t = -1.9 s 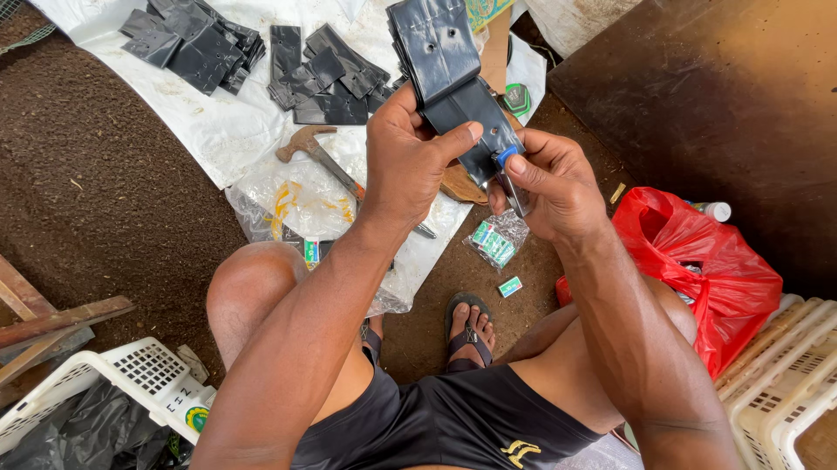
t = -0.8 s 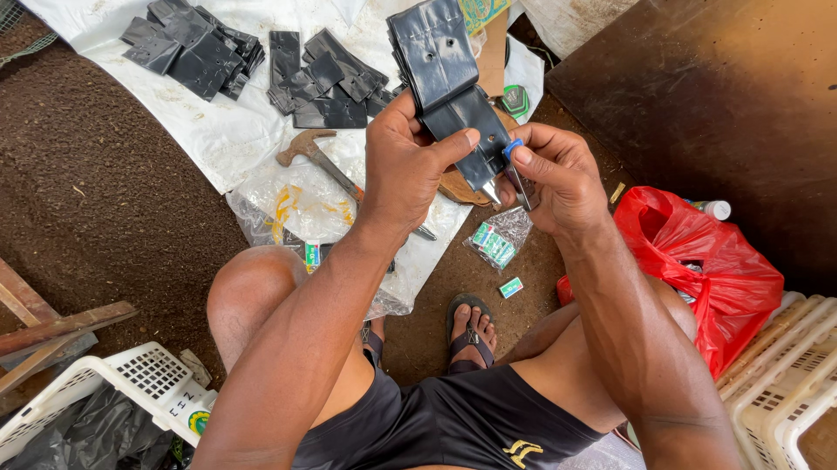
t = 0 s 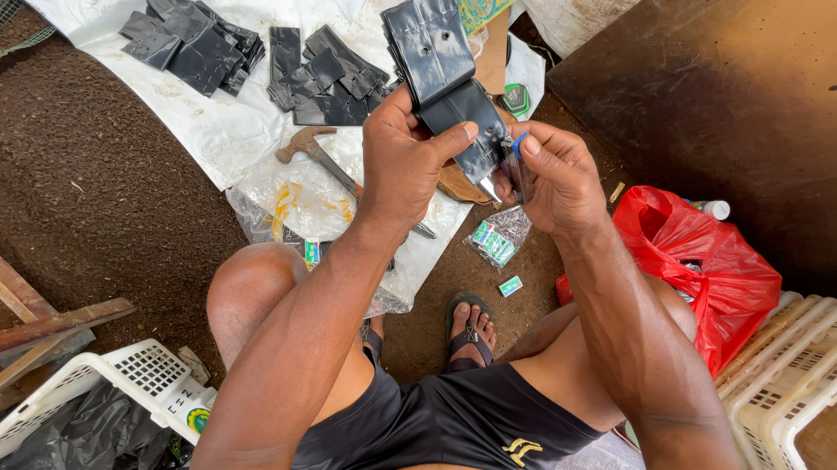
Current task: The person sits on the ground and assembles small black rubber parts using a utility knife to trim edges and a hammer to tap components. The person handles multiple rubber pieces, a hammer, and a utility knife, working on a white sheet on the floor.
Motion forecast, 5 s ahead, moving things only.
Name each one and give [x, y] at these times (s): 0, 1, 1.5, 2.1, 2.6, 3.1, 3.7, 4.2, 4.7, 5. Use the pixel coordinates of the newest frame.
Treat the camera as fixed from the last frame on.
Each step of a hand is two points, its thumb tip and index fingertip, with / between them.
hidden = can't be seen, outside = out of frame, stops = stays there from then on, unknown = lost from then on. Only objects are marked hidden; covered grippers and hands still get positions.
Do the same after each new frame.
stack of black plastic pouches with punched holes: [447, 89] [445, 90] [447, 89] [471, 94] [465, 101] [469, 96] [433, 72] [452, 85] stops
blue-tipped metal stapler: [518, 167] [511, 170] [494, 186] [570, 154] [556, 147] [579, 149] [511, 172] stops
left hand: [471, 125]/[462, 92] [470, 122]/[457, 88] [474, 126]/[463, 91] [473, 156]/[487, 120] [447, 96]/[471, 129] [469, 111]/[475, 112] [459, 109]/[446, 73] [474, 125]/[465, 95] [477, 129]/[468, 96] [477, 134]/[470, 101]
right hand: [531, 140]/[499, 140] [525, 148]/[498, 145] [498, 166]/[479, 161] [517, 149]/[511, 142] [504, 148]/[513, 152] [528, 133]/[533, 145] [525, 144]/[491, 143] [512, 155]/[484, 142] [509, 154]/[494, 149] [505, 155]/[493, 155]

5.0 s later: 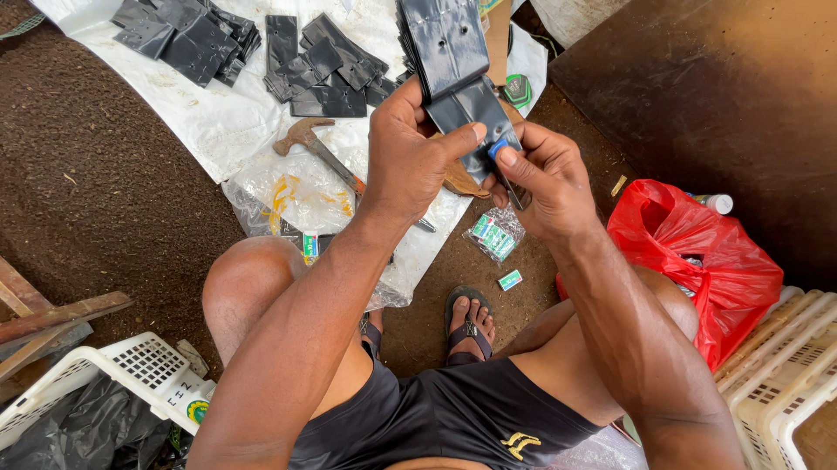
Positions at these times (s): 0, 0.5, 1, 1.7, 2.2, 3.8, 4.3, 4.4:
stack of black plastic pouches with punched holes: [455, 84] [454, 83] [439, 84] [435, 96] [449, 139] [490, 136] [489, 142] [486, 143]
blue-tipped metal stapler: [507, 172] [508, 171] [534, 142] [488, 165] [493, 171] hidden [540, 138] [541, 140]
left hand: [478, 129]/[471, 95] [479, 128]/[471, 93] [464, 120]/[452, 85] [412, 70]/[419, 78] [406, 102]/[417, 105] [506, 133]/[498, 119] [476, 152]/[449, 142] [471, 148]/[446, 139]
right hand: [506, 151]/[494, 151] [508, 147]/[495, 148] [547, 126]/[529, 118] [484, 145]/[473, 145] [490, 152]/[481, 154] unknown

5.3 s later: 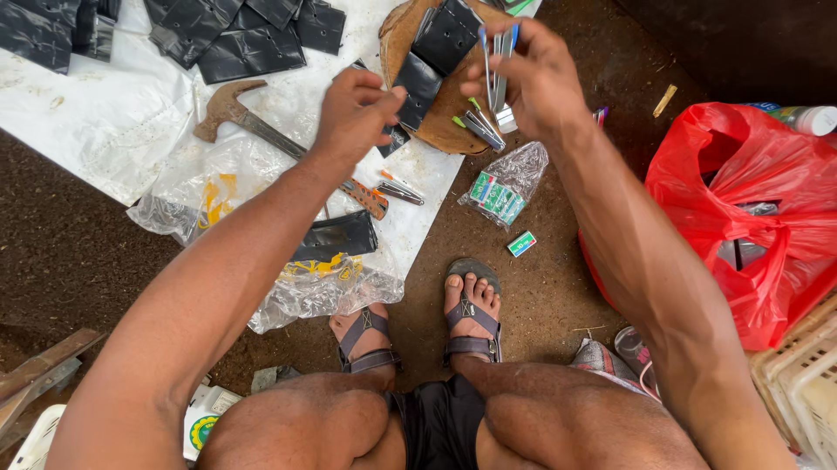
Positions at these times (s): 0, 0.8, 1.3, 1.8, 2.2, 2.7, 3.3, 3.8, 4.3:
blue-tipped metal stapler: [497, 68] [439, 204] [402, 205] [404, 204] [401, 212] [392, 216] [392, 227] [387, 247] [387, 250]
silver strip of staples: hidden hidden hidden hidden hidden [504, 137] [474, 180] [470, 200] [451, 246]
left hand: [405, 98]/[383, 83] [437, 199]/[436, 194] [414, 159]/[430, 160] [425, 166]/[440, 175] [435, 170]/[438, 195] [435, 175]/[430, 205] [427, 199]/[434, 220] [430, 227]/[437, 237] [415, 231]/[427, 194]
right hand: [494, 60]/[489, 33] [464, 209]/[468, 201] [534, 118]/[529, 107] [518, 98]/[516, 97] [520, 98]/[519, 99] [509, 131]/[507, 114] [484, 180]/[478, 173] [482, 190]/[475, 189] [456, 241]/[437, 204]

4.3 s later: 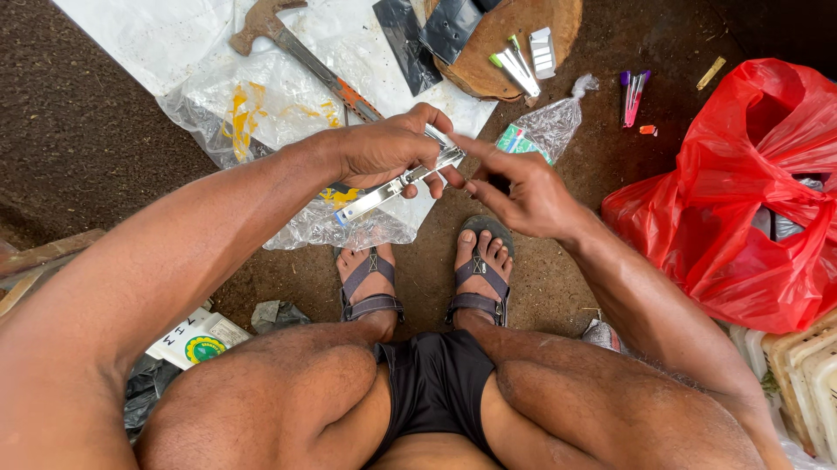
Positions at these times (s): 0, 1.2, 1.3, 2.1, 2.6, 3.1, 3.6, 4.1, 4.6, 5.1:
blue-tipped metal stapler: [399, 184] [401, 184] [401, 181] [405, 161] [402, 172] [390, 194] [388, 195] [387, 195] [384, 191] [385, 186]
silver strip of staples: [467, 187] [483, 153] [482, 153] [479, 153] [479, 155] [439, 171] [438, 181] [435, 180] [435, 174] [435, 161]
left hand: [431, 164]/[448, 130] [474, 145]/[468, 160] [474, 148]/[466, 161] [472, 156]/[467, 155] [456, 180]/[463, 139] [428, 196]/[458, 171] [425, 194]/[460, 174] [428, 194]/[456, 176] [430, 186]/[424, 195] [424, 165]/[431, 162]
right hand: [473, 183]/[458, 140] [495, 156]/[496, 154] [491, 157]/[492, 154] [484, 168]/[488, 146] [489, 165]/[490, 155] [451, 181]/[447, 159] [451, 192]/[447, 175] [450, 192]/[442, 167] [442, 183]/[434, 167] [447, 168]/[442, 151]

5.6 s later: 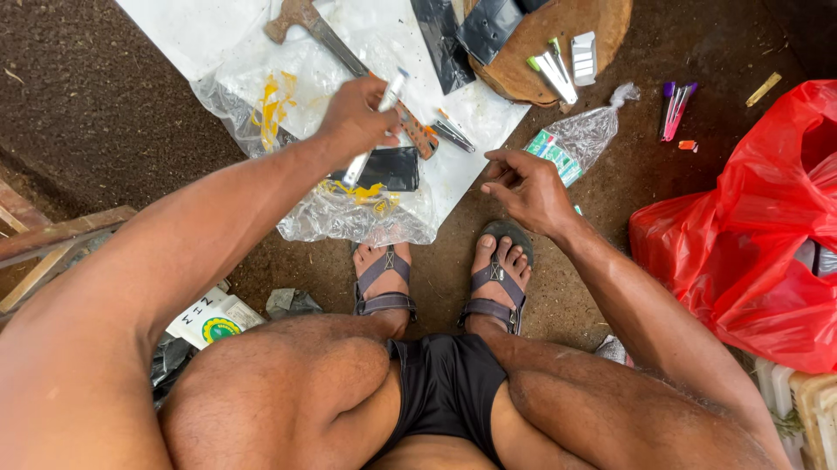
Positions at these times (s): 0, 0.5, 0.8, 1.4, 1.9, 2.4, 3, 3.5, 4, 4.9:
blue-tipped metal stapler: [375, 127] [375, 56] [385, 69] [393, 49] stops
green-tipped metal stapler: [553, 73] [553, 73] [553, 73] [522, 95] [519, 129] [496, 155] [433, 179] [423, 180] [420, 183] [435, 187]
left hand: [402, 113]/[399, 98] [378, 34]/[359, 37] [378, 52]/[345, 38] [525, 113]/[518, 108] [507, 135]/[500, 132] [490, 175]/[494, 161] [482, 147]/[463, 185] [455, 150]/[453, 179] [455, 149]/[453, 178] [466, 165]/[482, 172]
right hand: [485, 189]/[486, 157] [529, 142]/[533, 127] [560, 106]/[574, 89] [520, 126]/[539, 113] [525, 136]/[528, 127] [564, 139]/[560, 116] [569, 99]/[570, 87] [597, 34]/[597, 21] [585, 32]/[602, 29] [488, 159]/[478, 136]

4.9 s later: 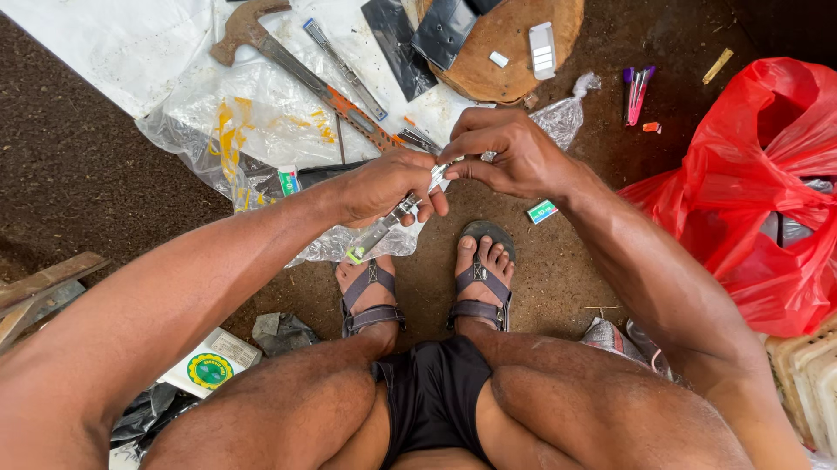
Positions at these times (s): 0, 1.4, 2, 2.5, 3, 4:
green-tipped metal stapler: [399, 213] [394, 178] [392, 175] [397, 162] stops
silver strip of staples: [441, 171] hidden hidden hidden [432, 151] [429, 157]
short silver strip of staples: [498, 59] hidden [475, 75] [480, 76] [494, 70] [494, 70]
left hand: [427, 188]/[445, 192] [403, 159]/[397, 179] [401, 158]/[398, 172] [398, 152]/[402, 164] [414, 154]/[399, 168] [417, 158]/[405, 168]
right hand: [448, 181]/[435, 159] [508, 68]/[493, 54] [485, 80]/[480, 60] [500, 62]/[493, 67] [443, 138]/[450, 131] [430, 167]/[435, 153]

